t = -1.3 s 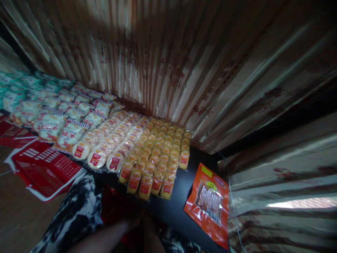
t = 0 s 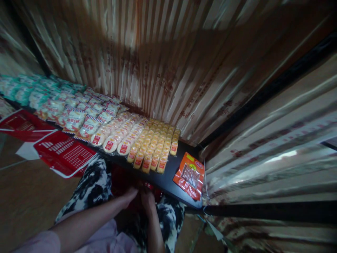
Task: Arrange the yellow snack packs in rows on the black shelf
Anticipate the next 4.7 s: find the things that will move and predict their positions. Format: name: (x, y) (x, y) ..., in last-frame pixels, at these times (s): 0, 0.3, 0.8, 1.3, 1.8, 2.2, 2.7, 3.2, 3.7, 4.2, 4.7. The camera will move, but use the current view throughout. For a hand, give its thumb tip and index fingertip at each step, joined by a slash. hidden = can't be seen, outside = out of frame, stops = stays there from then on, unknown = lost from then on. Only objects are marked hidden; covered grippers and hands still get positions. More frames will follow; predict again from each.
yellow snack pack with red label: hidden hidden (145, 197) (160, 194) (168, 189) (172, 186) (176, 182) (176, 178) (177, 177) stops
right hand: (143, 191)/(137, 188) (143, 191)/(140, 189) (152, 196)/(149, 193) (166, 196)/(166, 191) (172, 197)/(171, 191) (175, 195)/(174, 188) (177, 191)/(178, 185) (179, 188)/(179, 183) (180, 188)/(179, 182) (182, 189)/(179, 183) (179, 186)/(178, 181)

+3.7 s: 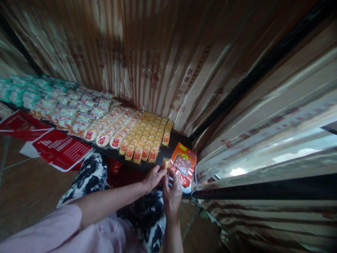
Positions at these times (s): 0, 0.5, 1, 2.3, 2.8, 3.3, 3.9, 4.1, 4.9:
yellow snack pack with red label: (166, 166) (165, 166) (165, 164) (167, 160) (168, 155) (169, 149) (166, 144) stops
left hand: (167, 170)/(166, 172) (166, 167)/(168, 172) (166, 166)/(168, 170) (162, 164)/(165, 161) (165, 161)/(167, 157) (167, 156)/(170, 153) (169, 153)/(172, 150) (170, 153)/(172, 150) unknown
right hand: (167, 175)/(168, 170) (169, 176)/(169, 171) (166, 174)/(167, 170) (166, 165)/(168, 163) (168, 159)/(171, 156) (170, 152)/(170, 149) (169, 149)/(167, 146) stops

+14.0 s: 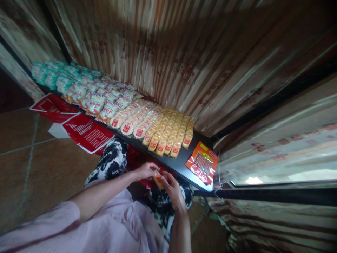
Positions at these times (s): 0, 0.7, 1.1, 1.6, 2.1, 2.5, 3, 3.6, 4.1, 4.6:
yellow snack pack with red label: (158, 181) (171, 182) (176, 180) (186, 174) (187, 171) (186, 171) (187, 169) (186, 168) (188, 166) (190, 165)
left hand: (158, 175)/(159, 171) (166, 173)/(170, 170) (174, 171)/(178, 169) (176, 175)/(181, 171) (180, 176)/(183, 172) (181, 174)/(184, 175) (187, 174)/(185, 174) (189, 172)/(187, 175) (190, 173)/(189, 174) (192, 169)/(190, 173)
right hand: (162, 176)/(161, 172) (176, 181)/(175, 174) (179, 181)/(177, 173) (188, 177)/(188, 171) (192, 174)/(190, 171) (191, 176)/(192, 171) (190, 177)/(190, 170) (190, 177)/(188, 172) (192, 177)/(190, 172) (195, 175)/(192, 170)

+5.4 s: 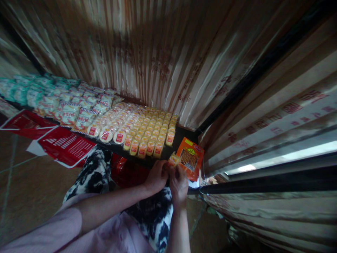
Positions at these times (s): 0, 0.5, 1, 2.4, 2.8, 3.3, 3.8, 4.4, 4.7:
yellow snack pack with red label: (174, 161) (172, 155) (173, 148) (170, 142) (170, 141) (170, 136) (169, 135) (167, 141) (167, 141)
left hand: (166, 171)/(169, 165) (167, 165)/(171, 158) (169, 160)/(172, 151) (166, 160)/(169, 149) (166, 160)/(169, 149) (167, 160)/(170, 148) (167, 160)/(171, 147) (166, 159)/(169, 150) (163, 163)/(166, 158)
right hand: (173, 166)/(171, 171) (175, 159)/(173, 158) (174, 151)/(175, 149) (169, 145)/(170, 143) (173, 144)/(173, 143) (179, 132)/(175, 131) (177, 132)/(175, 131) (180, 141)/(180, 137) (175, 154)/(174, 149)

